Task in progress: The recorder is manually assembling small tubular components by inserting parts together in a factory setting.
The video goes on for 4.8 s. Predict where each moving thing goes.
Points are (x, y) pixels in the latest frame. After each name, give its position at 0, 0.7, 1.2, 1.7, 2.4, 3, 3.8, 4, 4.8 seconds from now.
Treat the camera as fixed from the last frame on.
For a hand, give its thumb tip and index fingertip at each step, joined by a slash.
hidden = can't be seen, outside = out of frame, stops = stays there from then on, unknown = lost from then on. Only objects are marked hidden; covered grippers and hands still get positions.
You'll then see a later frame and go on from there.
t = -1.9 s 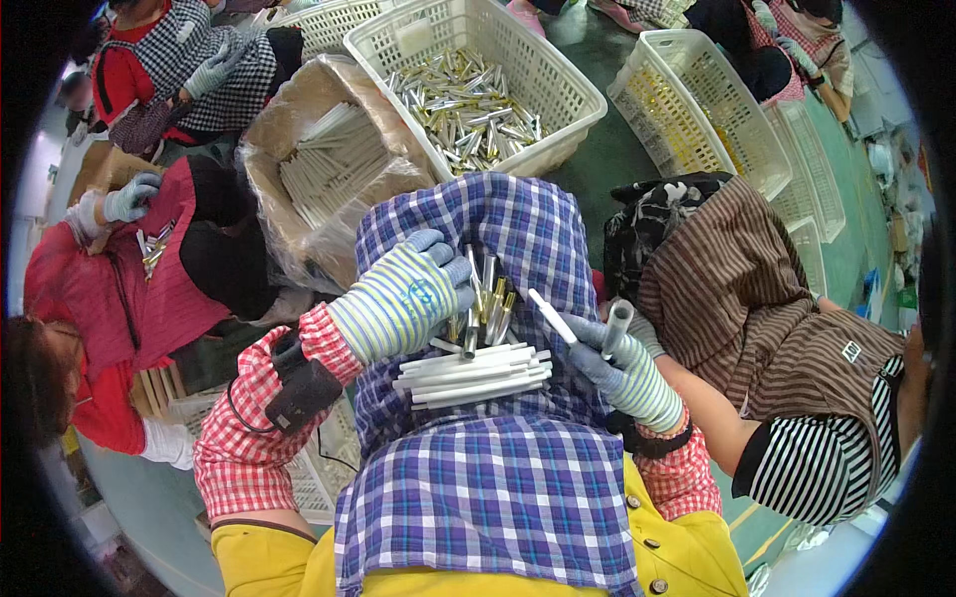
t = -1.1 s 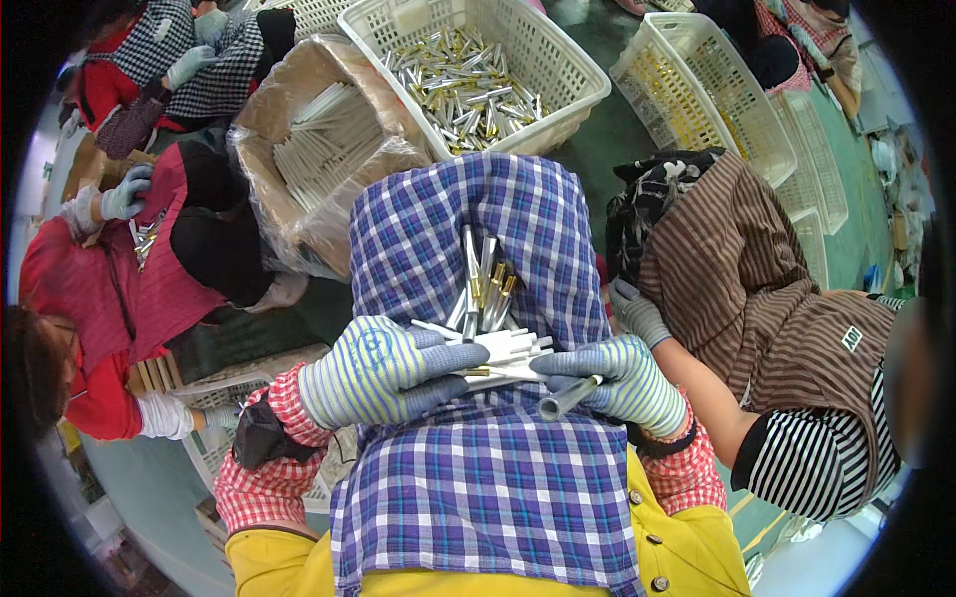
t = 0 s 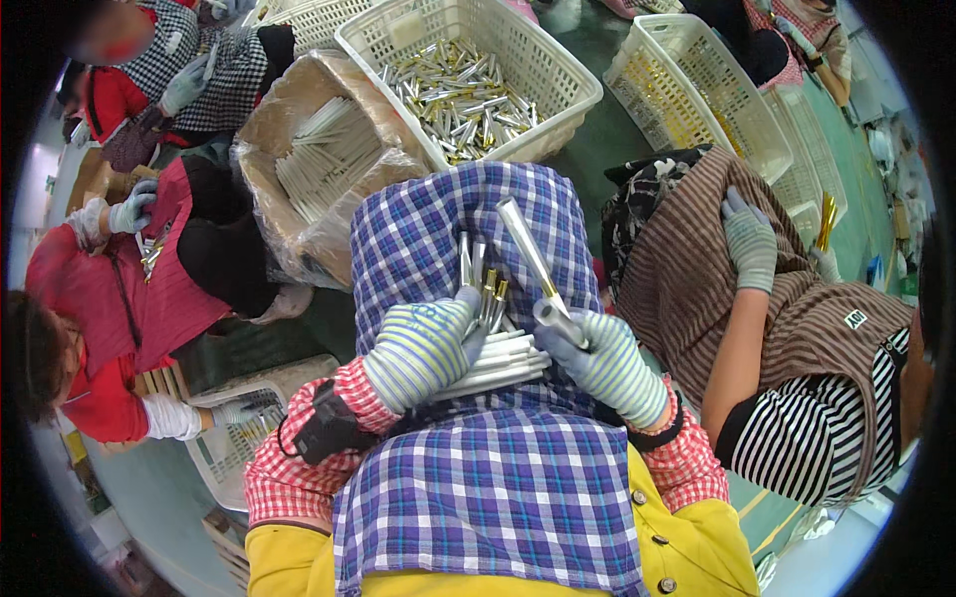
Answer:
bunch of assembled silver and white tubes: (559, 321) (493, 317) (491, 309) (511, 294) (561, 316) (540, 334) (532, 347) (553, 277) (599, 263)
silver tube with gold band: (524, 245) (450, 298) (447, 296) (471, 260) (532, 298) (504, 322) (489, 334) hidden hidden
silver tube with gold band: (475, 319) (429, 343) (415, 317) (429, 309) (438, 316) (446, 335) (446, 359) (511, 255) hidden
white stick: hidden (513, 347) (501, 320) (510, 322) (522, 325) (509, 342) (506, 366) hidden hidden
left hand: (480, 336)/(464, 309) (410, 364)/(417, 340) (399, 334)/(406, 313) (415, 318)/(428, 309) (396, 315)/(417, 306) (406, 337)/(423, 319) (457, 360)/(464, 343) (426, 263)/(437, 244) (452, 274)/(466, 247)
right hand: (547, 339)/(541, 328) (523, 362)/(520, 324) (528, 337)/(523, 313) (531, 338)/(524, 316) (561, 342)/(560, 324) (548, 353)/(550, 334) (537, 379)/(528, 351) (564, 337)/(554, 319) (579, 332)/(570, 319)

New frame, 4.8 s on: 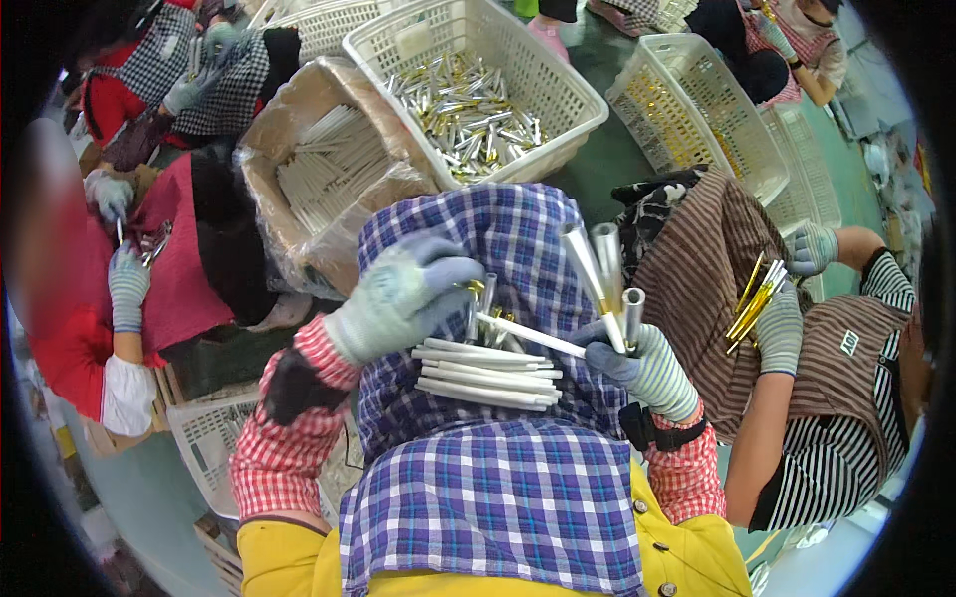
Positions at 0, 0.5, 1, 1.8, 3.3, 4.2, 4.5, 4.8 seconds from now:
bunch of assembled silver and white tubes: (606, 288) (691, 278) (681, 280) (526, 440) (673, 310) (574, 279) (580, 322) (585, 344)
white stick: (532, 334) (562, 353) (543, 350) (511, 413) hidden hidden hidden hidden
silver tube with gold band: (466, 285) (430, 364) (440, 361) (437, 423) hidden hidden hidden hidden
white stick: hidden hidden hidden hidden (571, 325) (500, 287) (523, 335) (499, 354)
silver tube with gold band: hidden hidden hidden hidden hidden (478, 320) (421, 328) (431, 349)
left hand: (460, 300)/(475, 272) (439, 371)/(460, 341) (450, 373)/(469, 346) (456, 431)/(462, 419) (488, 355)/(488, 341) (502, 310)/(495, 278) (427, 328)/(418, 316) (439, 349)/(430, 342)
right hand: (586, 357)/(577, 344) (616, 327)/(614, 328) (611, 328)/(608, 327) (554, 429)/(537, 395) (574, 306)/(566, 289) (535, 333)/(522, 331) (561, 365)/(559, 346) (560, 383)/(561, 363)

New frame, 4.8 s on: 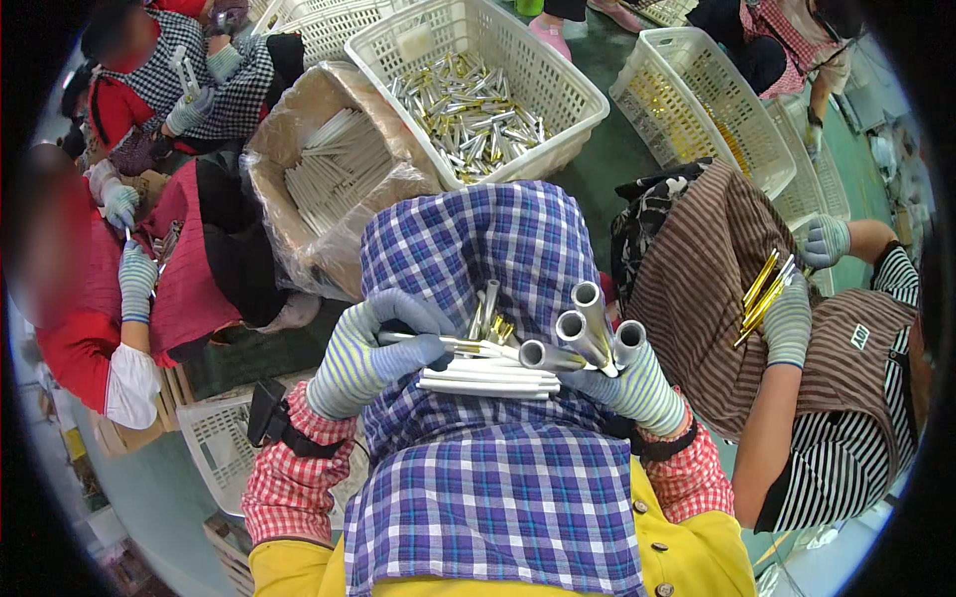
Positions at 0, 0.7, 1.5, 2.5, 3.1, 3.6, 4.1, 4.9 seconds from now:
bunch of assembled silver and white tubes: (587, 340) (548, 423) (492, 337) (575, 254) (563, 345) (569, 361) (610, 273) (559, 289)
white stick: (500, 351) (520, 410) hidden hidden hidden hidden hidden hidden
silver tube with gold band: (430, 343) (454, 404) hidden hidden hidden hidden hidden hidden
white stick: hidden hidden hidden (473, 300) (501, 391) (512, 401) (596, 304) hidden
silver tube with gold band: hidden hidden hidden (395, 308) (416, 380) (432, 398) (558, 225) hidden
left hand: (438, 344)/(430, 336) (473, 414)/(479, 397) (434, 328)/(424, 310) (413, 308)/(421, 294) (421, 377)/(426, 363) (453, 401)/(453, 391) (488, 335)/(504, 316) (503, 318)/(520, 305)
right hand: (561, 380)/(563, 360) (558, 427)/(549, 399) (552, 371)/(556, 347) (541, 322)/(536, 306) (574, 385)/(566, 361) (559, 401)/(552, 386) (606, 348)/(596, 325) (565, 351)/(563, 326)

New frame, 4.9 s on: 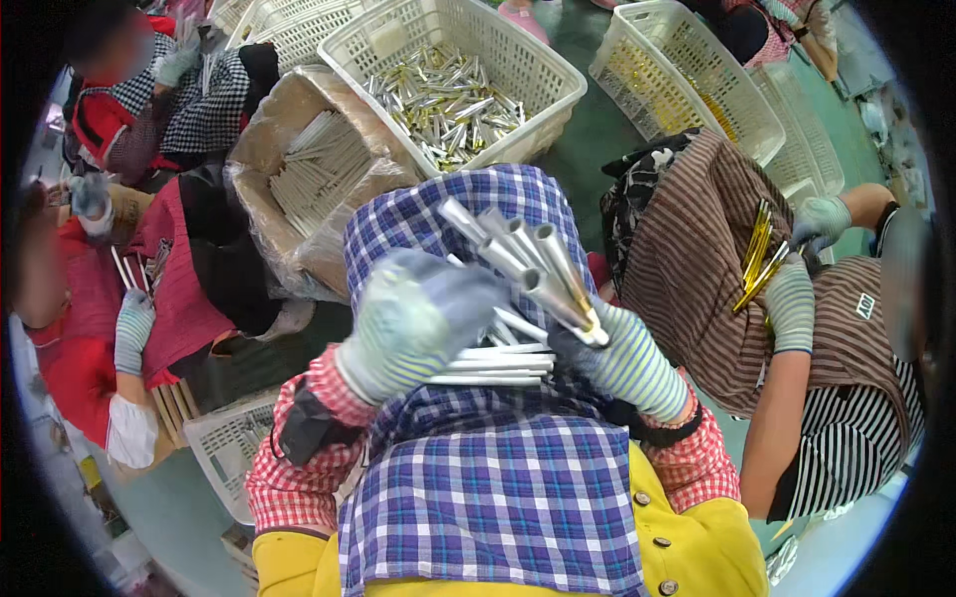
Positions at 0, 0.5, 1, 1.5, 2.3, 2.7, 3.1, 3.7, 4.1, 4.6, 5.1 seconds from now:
bunch of assembled silver and white tubes: (541, 275) (554, 275) (604, 256) (585, 297) (547, 351) (544, 356) (613, 265) (608, 241) (525, 243) (583, 240) (552, 273)
white stick: hidden (524, 285) (555, 260) (508, 330) (489, 378) (512, 387) (581, 309) (567, 283) hidden hidden hidden
silver tube with gold band: hidden hidden hidden (430, 322) (417, 364) (444, 381) (554, 234) (523, 206) hidden hidden hidden
white stick: (505, 313) (505, 313) (505, 313) (505, 313) (505, 313) (505, 313) (492, 304) (513, 288) (505, 290) (522, 294) (504, 327)
left hand: (482, 310)/(498, 295) (471, 336)/(453, 321) (458, 311)/(458, 298) (404, 329)/(434, 300) (451, 377)/(457, 357) (473, 394)/(485, 366) (495, 316)/(497, 306) (474, 300)/(473, 267) (466, 330)/(465, 312) (420, 300)/(419, 282) (453, 355)/(464, 329)
right hand: (552, 339)/(549, 313) (567, 335)/(564, 304) (579, 305)/(580, 286) (559, 352)/(553, 318) (563, 371)/(546, 346) (546, 401)/(532, 360) (563, 343)/(564, 319) (555, 319)/(552, 286) (528, 316)/(533, 278) (565, 314)/(566, 272) (554, 324)/(560, 304)

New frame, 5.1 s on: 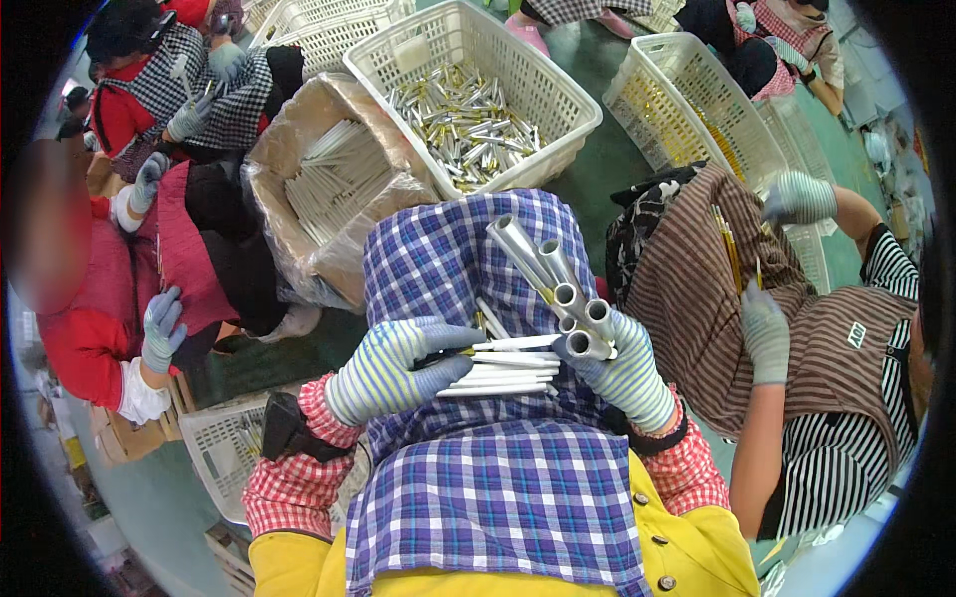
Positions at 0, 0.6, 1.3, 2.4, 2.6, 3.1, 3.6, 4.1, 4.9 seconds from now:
bunch of assembled silver and white tubes: (565, 296) (543, 345) (639, 293) (635, 295) (645, 293) (632, 291) (638, 295) (644, 307) (588, 343)
white stick: (515, 343) (506, 360) (585, 336) hidden hidden hidden hidden hidden hidden
silver tube with gold band: (448, 354) (444, 371) (513, 316) (582, 251) (593, 259) hidden hidden hidden hidden
white stick: hidden hidden hidden hidden (498, 311) (538, 296) (552, 312) (557, 328) (530, 372)
silver tube with gold band: hidden hidden hidden hidden (484, 340) (478, 342) (472, 344) (465, 346) (473, 379)
left hand: (466, 365)/(478, 341) (464, 383)/(471, 363) (473, 311)/(485, 301) (487, 333)/(488, 324) (442, 312)/(456, 294) (550, 354)/(560, 331) (478, 361)/(483, 354) (475, 360)/(479, 339) (472, 391)/(484, 362)
right hand: (562, 345)/(570, 326) (562, 374)/(570, 344) (622, 357)/(613, 338) (585, 350)/(588, 339) (592, 344)/(600, 332) (553, 358)/(556, 324) (581, 355)/(586, 330) (592, 358)/(600, 335) (573, 381)/(579, 360)

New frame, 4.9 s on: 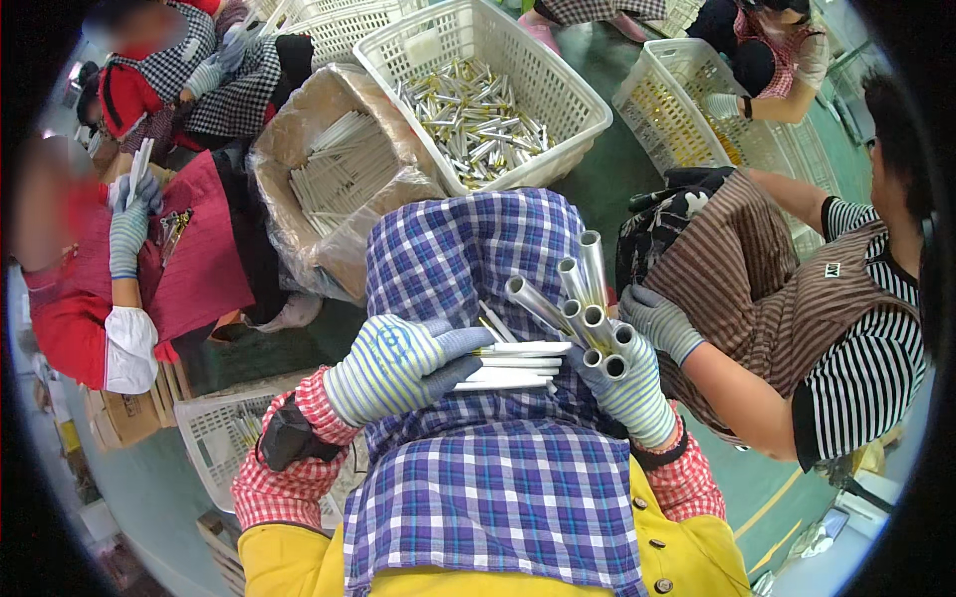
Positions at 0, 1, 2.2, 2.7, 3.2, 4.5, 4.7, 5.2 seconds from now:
bunch of assembled silver and white tubes: (589, 316) (581, 348) (554, 358) (544, 218) (338, 254) (225, 402) (273, 435) (317, 448)
white stick: (530, 348) (498, 349) hidden (458, 287) hidden hidden hidden hidden
silver tube with gold band: (472, 351) hidden hidden (360, 248) hidden hidden hidden hidden
left hand: (472, 364)/(483, 333) (468, 406)/(473, 389) (502, 414)/(512, 393) (452, 330)/(461, 229) (417, 286)/(400, 229) (246, 413)/(234, 405) (292, 449)/(279, 456) (318, 456)/(302, 456)
right hand: (575, 357)/(580, 335) (580, 375)/(566, 363) (580, 386)/(563, 376) (491, 320)/(485, 298) (391, 268)/(361, 223) (562, 180)/(548, 178) (566, 186)/(556, 184) (573, 190)/(561, 182)

